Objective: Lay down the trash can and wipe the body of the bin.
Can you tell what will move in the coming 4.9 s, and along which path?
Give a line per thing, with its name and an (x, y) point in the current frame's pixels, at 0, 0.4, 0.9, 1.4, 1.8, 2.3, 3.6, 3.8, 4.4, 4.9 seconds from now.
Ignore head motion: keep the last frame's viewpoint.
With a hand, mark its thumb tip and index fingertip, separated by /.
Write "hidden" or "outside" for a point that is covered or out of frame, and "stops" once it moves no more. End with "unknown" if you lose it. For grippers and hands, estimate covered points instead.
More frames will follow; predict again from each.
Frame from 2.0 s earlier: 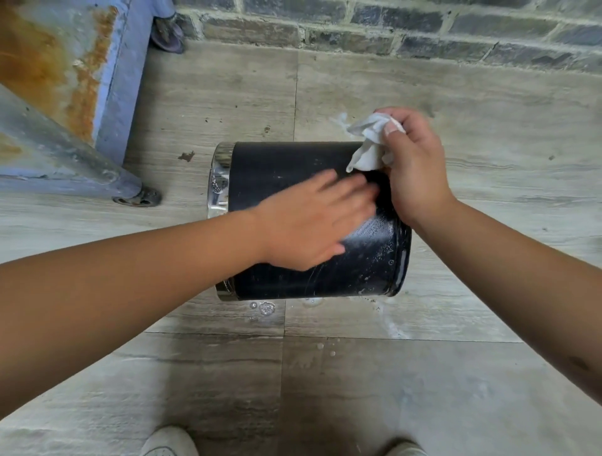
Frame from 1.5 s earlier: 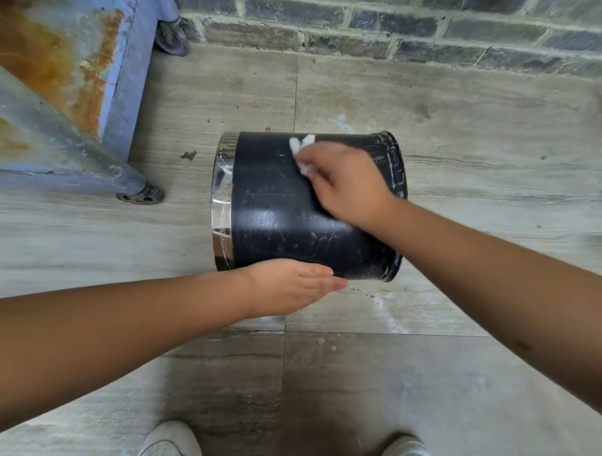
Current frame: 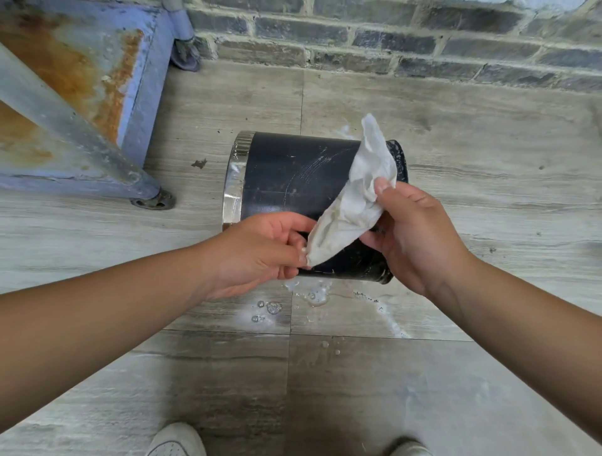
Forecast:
white wet wipe: (354, 196) (332, 186) (308, 198) (326, 239) (333, 92) (311, 179) (398, 131) (390, 157) (389, 237) (421, 271)
left hand: (311, 264)/(327, 234) (328, 218)/(317, 187) (272, 156)/(286, 156) (296, 234)/(303, 233) (298, 93)/(304, 91) (273, 204)/(277, 202) (358, 123)/(365, 122) (355, 164)/(358, 166) (342, 260)/(352, 272) (379, 268)/(383, 270)
right hand: (372, 182)/(354, 194) (339, 195)/(336, 180) (352, 209)/(351, 194) (342, 244)/(345, 239) (376, 106)/(361, 95) (351, 203)/(330, 187) (429, 131)/(418, 128) (422, 170)/(411, 165) (426, 255)/(409, 250) (442, 258)/(439, 271)

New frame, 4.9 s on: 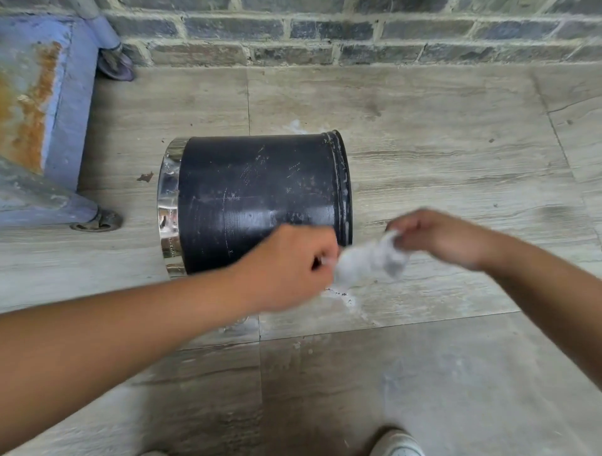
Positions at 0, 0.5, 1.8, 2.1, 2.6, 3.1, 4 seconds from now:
black trash can with chrome rim: (255, 205) (255, 205) (255, 205) (255, 205) (255, 205) (264, 218) (249, 155)
white wet wipe: (369, 260) (324, 127) (331, 278) (323, 302) (255, 122) (219, 211) (280, 177)
left hand: (324, 264)/(328, 266) (319, 135)/(307, 114) (302, 288)/(298, 304) (289, 324)/(286, 333) (226, 139)/(228, 133) (189, 278)/(188, 282) (164, 112)/(166, 121)
right hand: (390, 244)/(389, 258) (335, 138)/(330, 139) (352, 304)/(346, 298) (330, 330)/(319, 329) (267, 118)/(272, 114) (244, 254)/(237, 248) (309, 205)/(305, 197)

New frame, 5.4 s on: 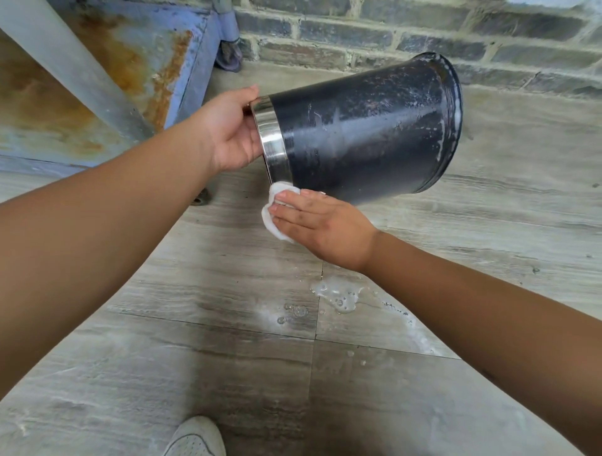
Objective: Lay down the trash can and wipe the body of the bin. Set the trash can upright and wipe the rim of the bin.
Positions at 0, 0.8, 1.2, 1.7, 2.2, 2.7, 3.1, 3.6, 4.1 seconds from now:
black trash can with chrome rim: (356, 134) (322, 111) (311, 117) (332, 92) (369, 112) (367, 120) (356, 123) stops
white wet wipe: (280, 209) (307, 213) (336, 280) (484, 196) (448, 105) (457, 123) (454, 94) (400, 62) (360, 61)
left hand: (258, 92)/(280, 110) (277, 138)/(283, 126) (273, 105)/(260, 97) (339, 37)/(316, 25) (372, 107)/(363, 107) (380, 132)/(376, 134) (413, 79)/(430, 64) (363, 23)/outside (312, 39)/(325, 18)
right hand: (301, 222)/(277, 214) (321, 228)/(304, 223) (343, 257)/(339, 267) (495, 131)/(479, 151) (432, 115)/(428, 108) (452, 129)/(436, 123) (466, 61)/(473, 27) (434, 46)/(457, 18) (399, 51)/(401, 38)

